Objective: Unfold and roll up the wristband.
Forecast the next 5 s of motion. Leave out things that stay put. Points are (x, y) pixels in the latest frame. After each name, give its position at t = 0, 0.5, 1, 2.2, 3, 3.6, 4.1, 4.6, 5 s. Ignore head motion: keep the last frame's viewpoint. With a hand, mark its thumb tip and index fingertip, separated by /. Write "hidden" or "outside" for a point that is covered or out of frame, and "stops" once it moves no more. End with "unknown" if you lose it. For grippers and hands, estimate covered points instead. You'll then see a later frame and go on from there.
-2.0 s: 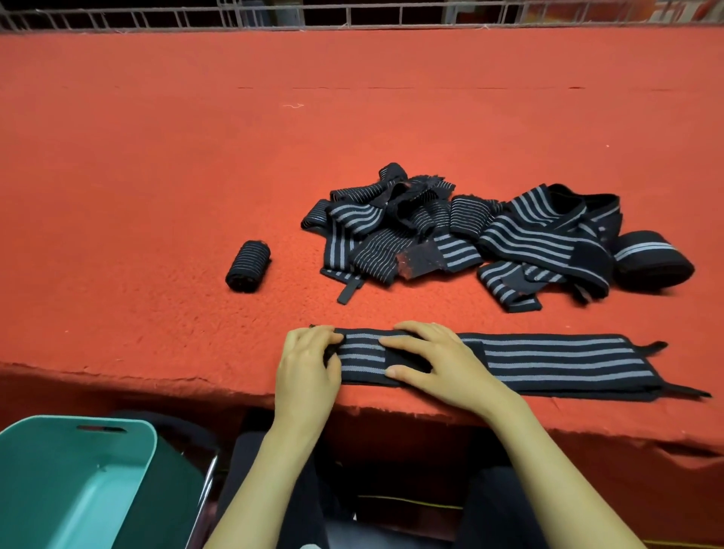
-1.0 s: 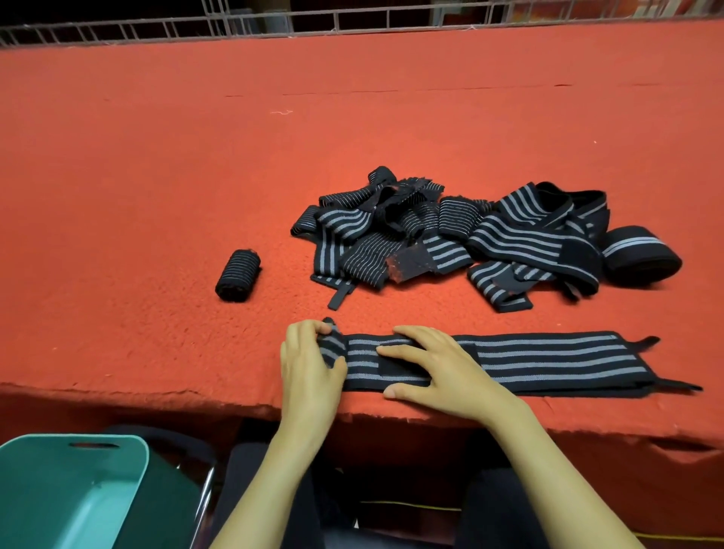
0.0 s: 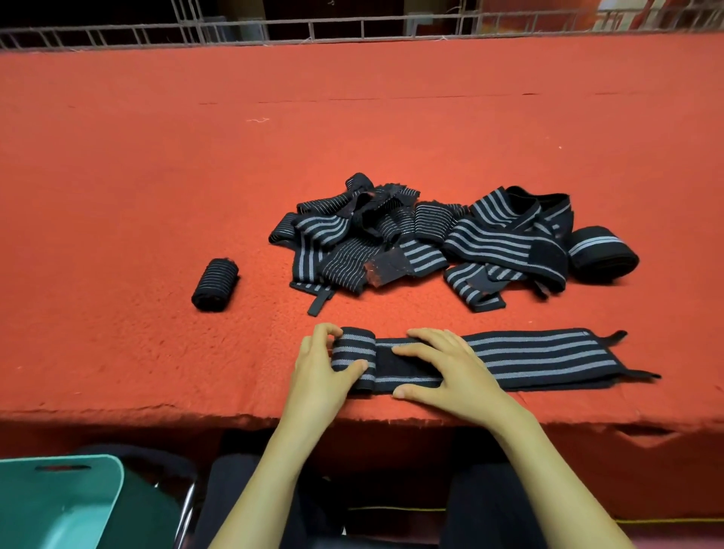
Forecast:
black wrist wrap with wide grey stripes: (481, 360) (416, 360) (441, 358) (353, 359) (364, 358) (396, 354) (417, 354) (413, 352) (321, 342)
left hand: (365, 361)/(346, 334) (296, 360)/(276, 337) (372, 360)/(372, 352) (278, 362)/(270, 323) (338, 356)/(319, 326) (394, 359)/(384, 316) (406, 350)/(413, 334) (422, 358)/(385, 321) (327, 346)/(295, 313)
right hand: (395, 389)/(391, 345) (322, 390)/(324, 344) (370, 397)/(370, 339) (330, 390)/(332, 339) (356, 388)/(355, 339) (404, 388)/(406, 335) (419, 389)/(424, 333) (422, 405)/(428, 316) (329, 390)/(339, 312)

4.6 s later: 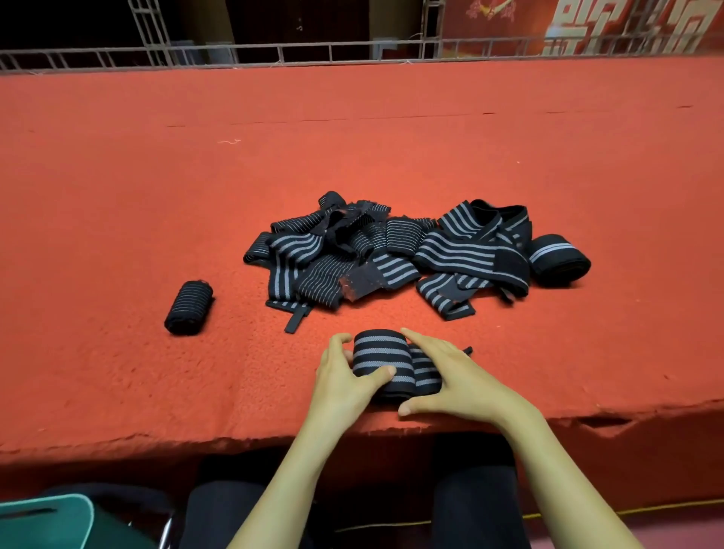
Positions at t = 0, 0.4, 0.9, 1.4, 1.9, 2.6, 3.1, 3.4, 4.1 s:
black wrist wrap with wide grey stripes: (388, 362) (299, 358) (349, 349) (359, 360) (388, 340) (391, 340) (478, 334) (557, 313) (574, 295)
left hand: (396, 367)/(360, 334) (304, 362)/(271, 331) (381, 358)/(365, 339) (365, 356)/(338, 347) (394, 364)/(370, 308) (395, 356)/(378, 308) (486, 348)/(463, 314) (561, 313)/(543, 299) (576, 303)/(543, 281)
right hand: (399, 413)/(400, 326) (308, 405)/(314, 328) (376, 366)/(369, 346) (372, 348)/(374, 332) (400, 364)/(400, 304) (397, 367)/(401, 303) (488, 351)/(493, 325) (572, 316)/(570, 299) (578, 279)/(579, 286)

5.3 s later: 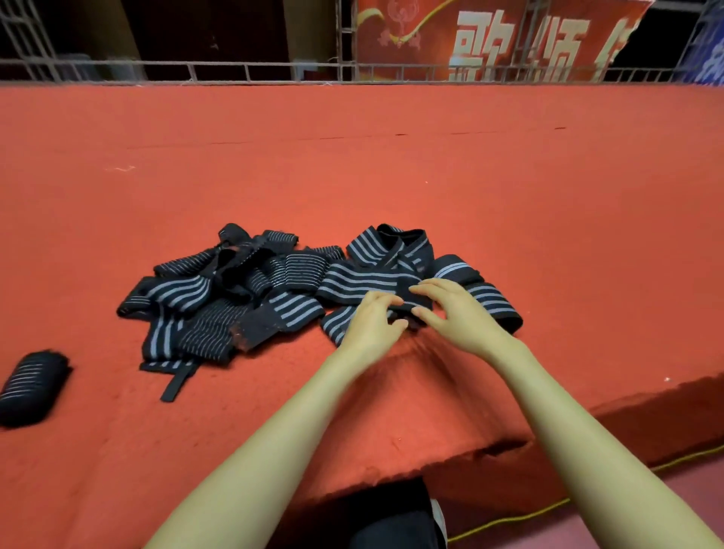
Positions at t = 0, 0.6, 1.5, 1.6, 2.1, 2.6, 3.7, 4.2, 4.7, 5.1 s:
black wristband with thin stripes: (303, 272) (303, 272) (273, 281) (264, 280) (230, 322) (255, 346) (246, 361) (211, 368) (222, 366) (196, 386)
black wristband with thin stripes: hidden hidden hidden hidden (301, 260) (301, 260) (308, 279) (325, 297) (332, 293) (332, 293)
left hand: (403, 321)/(401, 302) (270, 306)/(268, 281) (242, 276)/(242, 275) (231, 278)/(231, 271) (175, 330)/(164, 311) (235, 336)/(235, 330) (236, 347)/(239, 335) (206, 338)/(192, 344) (215, 337)/(202, 302) (195, 313)/(193, 335)
right hand: (414, 309)/(410, 288) (292, 288)/(301, 247) (322, 303)/(325, 273) (327, 303)/(333, 277) (276, 299)/(280, 294) (276, 331)/(273, 321) (299, 328)/(291, 325) (335, 279)/(333, 279) (236, 333)/(242, 311) (208, 377)/(197, 344)

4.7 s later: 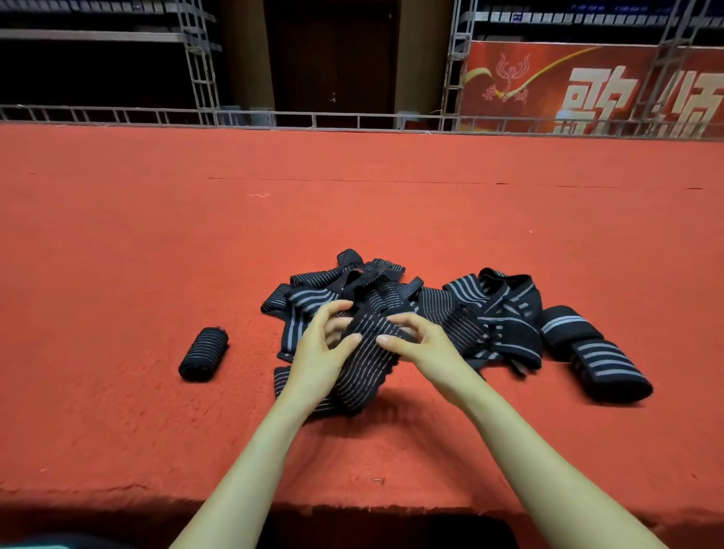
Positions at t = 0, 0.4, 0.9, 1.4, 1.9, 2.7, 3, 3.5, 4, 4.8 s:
black wristband with thin stripes: (360, 364) (346, 374) (349, 368) (368, 400) (391, 414) (400, 436) (398, 446) stops
black wristband with thin stripes: (450, 317) (450, 317) (450, 317) (450, 317) (450, 317) (450, 317) (450, 317) (452, 325) (417, 344) (355, 399)
left hand: (359, 339)/(356, 308) (354, 315)/(350, 332) (316, 304)/(324, 295) (278, 380)/(283, 379) (259, 394)/(258, 388) (385, 428)/(379, 415) (415, 369)/(416, 358) (448, 331)/(447, 326) (371, 334)/(372, 328) (240, 389)/(235, 382)
right hand: (376, 339)/(379, 322) (357, 369)/(350, 341) (377, 373)/(392, 370) (421, 404)/(412, 376) (470, 391)/(475, 378) (414, 432)/(414, 421) (463, 351)/(462, 325) (476, 342)/(460, 314) (433, 366)/(442, 356) (463, 386)/(460, 377)

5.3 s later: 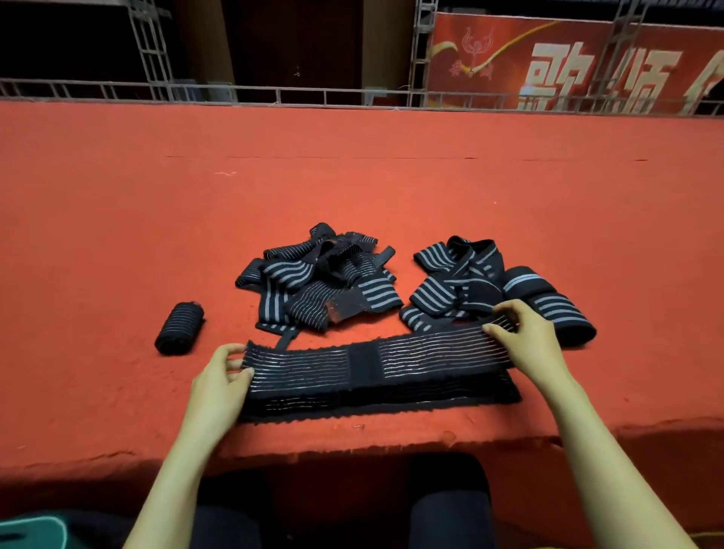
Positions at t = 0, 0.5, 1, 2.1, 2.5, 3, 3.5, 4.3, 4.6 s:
black wristband with thin stripes: (379, 400) (379, 400) (379, 400) (388, 396) (402, 393) (406, 392) (410, 392) (417, 389) (420, 389)
black wristband with thin stripes: (368, 363) (369, 386) (375, 386) (378, 387) (389, 386) (394, 385) (400, 385) (410, 380) (413, 381)
left hand: (248, 370)/(249, 347) (251, 389)/(254, 364) (258, 395)/(258, 367) (256, 396)/(242, 401) (275, 396)/(267, 400) (267, 408)/(269, 392) (285, 388)/(278, 381) (306, 407)/(300, 385) (312, 396)/(306, 382)
right hand: (483, 327)/(490, 313) (484, 366)/(493, 343) (358, 396)/(361, 382) (297, 418)/(303, 380) (287, 418)/(281, 390) (316, 412)/(315, 380) (317, 413)/(315, 381) (349, 408)/(325, 386) (350, 408)/(343, 399)

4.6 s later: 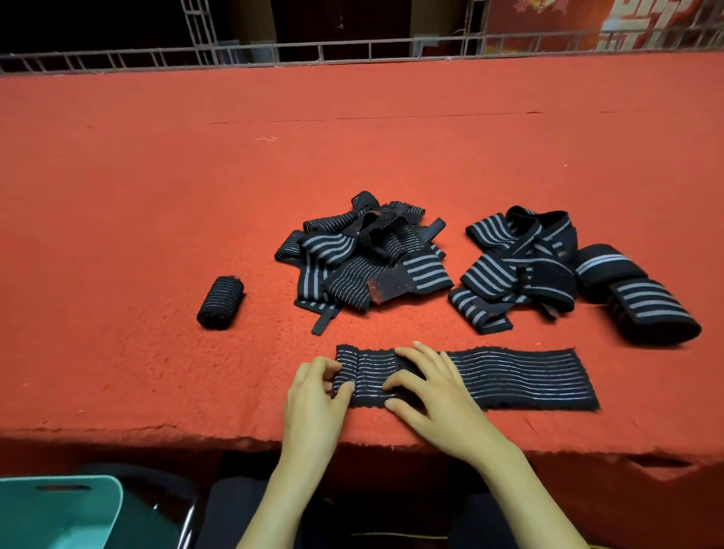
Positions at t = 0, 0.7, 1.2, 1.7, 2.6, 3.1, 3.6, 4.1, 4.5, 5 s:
black wristband with thin stripes: (469, 380) (484, 379) (475, 378) (432, 387) (427, 387) (433, 387) (436, 385) (448, 384) (431, 377) (442, 375)
black wristband with thin stripes: (464, 377) (479, 376) (472, 376) (432, 383) (425, 385) (430, 384) (434, 382) (449, 381) (432, 374) (443, 374)
left hand: (350, 382)/(344, 368) (372, 382)/(358, 360) (374, 376)/(363, 356) (336, 382)/(326, 371) (361, 389)/(357, 359) (395, 382)/(408, 375) (399, 380)/(384, 358) (404, 380)/(388, 359) (387, 371)/(384, 342) (419, 367)/(427, 350)
right hand: (391, 400)/(383, 387) (405, 401)/(398, 367) (389, 401)/(385, 373) (351, 407)/(358, 380) (382, 415)/(384, 382) (406, 410)/(411, 385) (422, 423)/(422, 372) (514, 367)/(523, 348) (488, 366)/(494, 350) (491, 368)/(495, 354)

